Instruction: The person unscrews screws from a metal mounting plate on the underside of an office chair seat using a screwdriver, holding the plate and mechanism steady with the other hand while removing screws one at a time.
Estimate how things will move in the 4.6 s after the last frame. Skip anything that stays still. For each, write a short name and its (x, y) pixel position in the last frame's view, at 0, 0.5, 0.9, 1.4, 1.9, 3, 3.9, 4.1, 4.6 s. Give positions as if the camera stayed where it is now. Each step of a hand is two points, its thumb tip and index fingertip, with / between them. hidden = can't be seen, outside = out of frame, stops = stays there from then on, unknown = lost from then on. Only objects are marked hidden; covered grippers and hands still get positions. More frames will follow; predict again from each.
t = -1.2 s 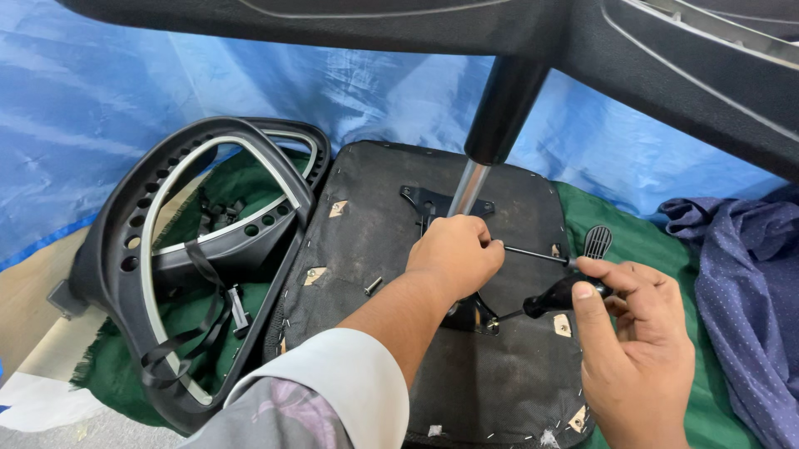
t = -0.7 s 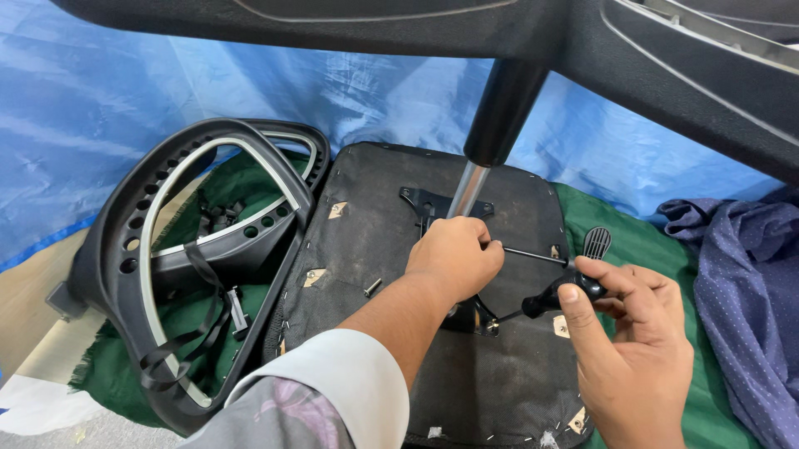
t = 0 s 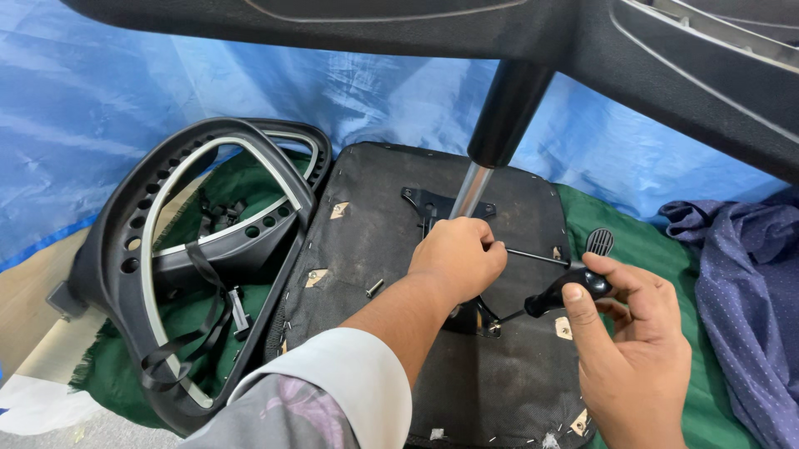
right hand: (569, 292)/(586, 263) (579, 295)/(587, 258) (593, 292)/(595, 254) (582, 293)/(592, 263) (580, 292)/(589, 263) (590, 295)/(592, 262) (591, 293)/(593, 255) (577, 292)/(590, 260) (589, 295)/(592, 262)

